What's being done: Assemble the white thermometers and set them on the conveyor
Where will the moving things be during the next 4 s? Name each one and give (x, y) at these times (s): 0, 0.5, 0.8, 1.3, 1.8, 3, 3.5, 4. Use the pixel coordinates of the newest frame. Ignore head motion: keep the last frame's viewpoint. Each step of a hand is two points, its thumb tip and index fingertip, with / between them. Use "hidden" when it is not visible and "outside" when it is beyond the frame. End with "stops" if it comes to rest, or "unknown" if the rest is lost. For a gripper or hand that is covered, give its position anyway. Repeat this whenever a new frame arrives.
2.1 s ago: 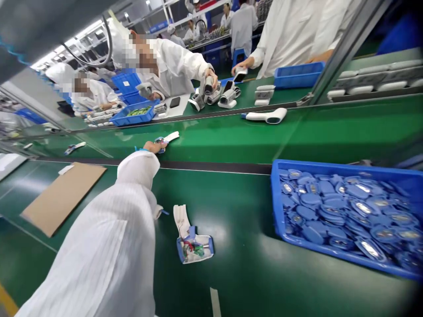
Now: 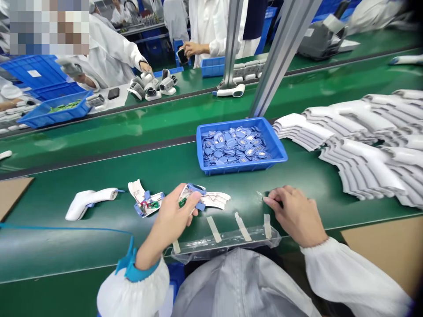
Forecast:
white thermometer body with blue display: (202, 199) (222, 198) (219, 204) (217, 205) (211, 206) (230, 214) (218, 202) (207, 208)
white plastic half shell: hidden hidden hidden hidden hidden hidden (277, 194) (237, 214)
left hand: (200, 194)/(198, 201) (219, 205)/(212, 190) (219, 209)/(213, 196) (216, 211)/(212, 197) (215, 210)/(208, 198) (224, 200)/(227, 209) (208, 190)/(212, 200) (200, 188)/(214, 196)
right hand: (267, 194)/(273, 201) (225, 209)/(223, 221) (225, 217)/(216, 209) (224, 218)/(216, 214) (223, 220)/(212, 208) unknown

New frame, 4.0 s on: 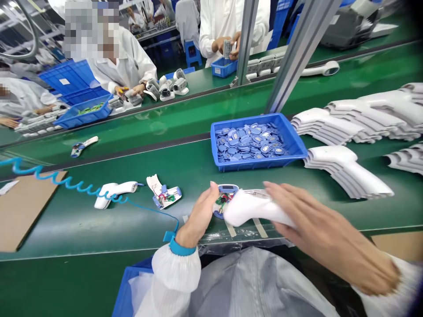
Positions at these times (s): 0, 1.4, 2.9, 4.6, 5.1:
white thermometer body with blue display: (225, 199) (229, 207) (220, 185) (227, 205) (180, 104)
white thermometer body with blue display: (84, 146) (84, 146) (84, 146) (84, 146) (124, 141)
white plastic half shell: (254, 208) (231, 204) (223, 185) (229, 208) hidden
left hand: (217, 182)/(230, 190) (247, 213)/(237, 203) (231, 192)/(227, 189) (212, 183)/(208, 197) unknown
right hand: (281, 218)/(270, 193) (228, 175)/(237, 199) (231, 184)/(230, 175) (246, 210)/(239, 207) unknown

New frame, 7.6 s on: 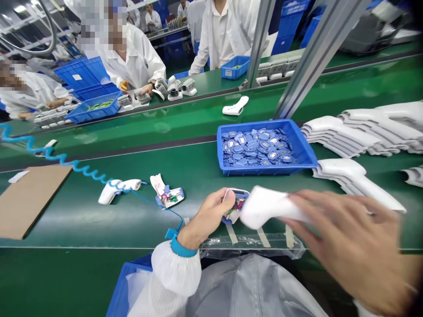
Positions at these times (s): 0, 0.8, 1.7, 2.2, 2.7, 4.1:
white thermometer body with blue display: (236, 205) (249, 212) (228, 217) (222, 215) (213, 204) (232, 194)
white plastic half shell: (271, 207) (255, 203) (233, 213) (228, 210) (216, 204) (232, 194)
blue oval battery cap: hidden hidden hidden hidden (241, 149) (248, 180)
left hand: (237, 190)/(247, 199) (246, 216)/(240, 189) (243, 223)/(239, 211) (242, 215)/(235, 208) (216, 212)/(211, 203) (242, 193)/(241, 185)
right hand: (295, 219)/(292, 200) (255, 221)/(256, 220) (226, 186)/(238, 208) (228, 176)/(236, 201) (236, 154)/(235, 157) (252, 186)/(244, 176)

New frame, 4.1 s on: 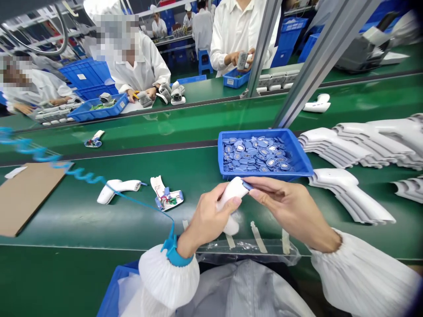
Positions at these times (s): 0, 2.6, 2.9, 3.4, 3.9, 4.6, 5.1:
white thermometer body with blue display: (231, 198) (231, 122) stops
white thermometer body with blue display: (94, 139) (154, 123) (217, 166) (262, 219) (257, 218) (262, 212) (241, 209)
white plastic half shell: (345, 184) (345, 184) (345, 184) (345, 184) (345, 184) (342, 184) (260, 217)
left hand: (241, 198)/(240, 190) (151, 142)/(154, 141) (213, 209)/(218, 203) (261, 222)/(258, 212) (254, 218)/(253, 211) (250, 208)/(243, 205) (246, 202)/(248, 203)
right hand: (250, 191)/(243, 181) (227, 191)/(220, 194) (215, 185)/(208, 194) (274, 220)/(268, 214) (258, 211)/(254, 214) (341, 192)/(358, 193) (272, 218)/(269, 208)

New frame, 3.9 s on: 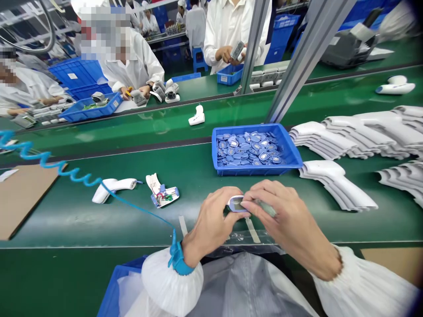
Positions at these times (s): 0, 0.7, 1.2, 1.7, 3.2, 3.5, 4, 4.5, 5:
white thermometer body with blue display: (243, 204) (246, 201) (229, 198) (227, 204) (203, 196) (219, 203) (220, 205) (216, 195) (218, 184)
white plastic half shell: (334, 175) (330, 174) (251, 207) (229, 201) (206, 196) (222, 203) (222, 205) (217, 195) (217, 193)
blue oval battery cap: hidden hidden hidden hidden (232, 148) (233, 161) (230, 182) hidden hidden
left hand: (246, 209)/(245, 202) (242, 199)/(236, 197) (238, 193)/(241, 196) (244, 212)/(232, 203) (215, 196)/(213, 194) (227, 183)/(230, 189) (232, 191)/(233, 193) (219, 171)/(223, 184) (216, 195)/(216, 187)
right hand: (249, 201)/(245, 204) (329, 182)/(345, 183) (263, 208)/(260, 198) (232, 190)/(234, 193) (234, 149)/(229, 151) (233, 164)/(227, 161) (242, 187)/(228, 181) (238, 181)/(233, 181) (218, 190)/(213, 189)

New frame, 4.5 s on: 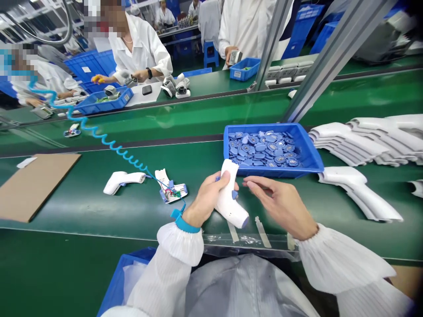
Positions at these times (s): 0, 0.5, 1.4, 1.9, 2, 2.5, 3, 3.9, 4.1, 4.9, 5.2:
white thermometer body with blue display: (229, 195) (229, 184) (230, 188) (233, 185) (233, 185) (240, 187) (241, 208) (140, 129) (183, 114) stops
white thermometer body with blue display: (171, 189) (171, 189) (171, 189) (171, 189) (171, 189) (171, 189) (171, 189) (171, 189) (167, 184) (218, 206) (234, 200)
white plastic half shell: (229, 195) (229, 193) (230, 188) (233, 185) (233, 185) (240, 187) (241, 208) (140, 129) (183, 114) stops
left hand: (233, 171)/(235, 184) (226, 195)/(226, 187) (236, 193)/(234, 185) (237, 190)/(238, 178) (238, 189)/(240, 178) (245, 193)/(244, 187) (233, 190)/(228, 198) (151, 126)/(153, 138) (148, 128)/(145, 133) (230, 209)/(225, 203) (230, 204)/(232, 204)
right hand: (252, 183)/(246, 182) (229, 190)/(224, 189) (252, 183)/(248, 178) (250, 181)/(241, 174) (250, 182)/(241, 172) (251, 187)/(243, 182) (246, 199)/(245, 213) (194, 199)/(192, 183) (177, 195)/(179, 189) (232, 205)/(226, 202) (250, 212)/(248, 216)

